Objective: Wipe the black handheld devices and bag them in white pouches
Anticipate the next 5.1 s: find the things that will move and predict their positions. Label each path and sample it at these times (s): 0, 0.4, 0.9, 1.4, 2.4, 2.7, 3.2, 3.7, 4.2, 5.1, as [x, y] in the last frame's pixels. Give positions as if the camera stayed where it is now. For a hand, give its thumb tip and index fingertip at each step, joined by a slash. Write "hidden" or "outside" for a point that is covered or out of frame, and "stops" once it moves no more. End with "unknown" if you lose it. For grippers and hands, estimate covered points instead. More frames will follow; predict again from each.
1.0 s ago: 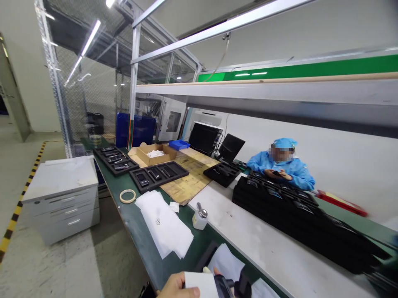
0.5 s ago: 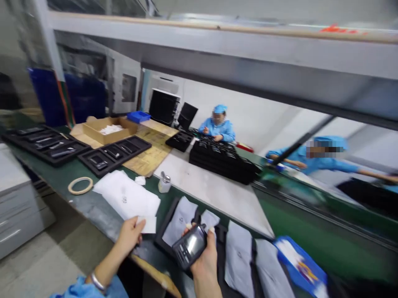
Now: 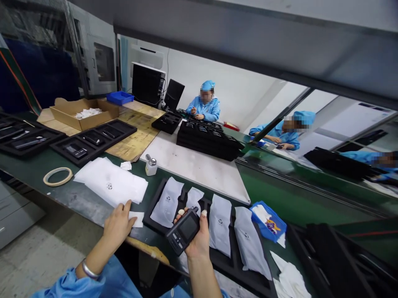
black handheld device: [183, 231] [181, 231] [191, 236] [191, 240] [187, 250] [188, 252] [188, 249] [191, 253] [191, 255] [186, 259]
left hand: [133, 213]/[131, 201] [175, 250]/[174, 217] [187, 244]/[185, 227] [192, 255]/[187, 233] [187, 271]/[187, 239] [185, 273]/[188, 242] [187, 269]/[188, 243] [188, 272]/[189, 250] [190, 271]/[193, 250] [185, 266]/[191, 244]
right hand: [203, 210]/[188, 210] [203, 211]/[187, 208] [197, 240]/[198, 213] [193, 246]/[201, 217] [192, 261]/[202, 222] [191, 264]/[202, 223] [192, 262]/[203, 221] [196, 259]/[203, 223] [196, 261]/[204, 224] [198, 259]/[207, 225]

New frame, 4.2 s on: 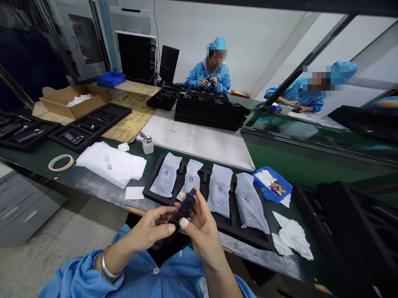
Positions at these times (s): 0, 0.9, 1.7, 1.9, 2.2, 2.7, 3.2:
black handheld device: [180, 214] [175, 218] [183, 219] [183, 220] [186, 220] stops
left hand: [177, 226]/[183, 211] [172, 223]/[181, 206] [177, 231]/[181, 210] [178, 232]/[182, 210] [178, 234]/[184, 210] [180, 234]/[184, 211] [180, 229]/[184, 209]

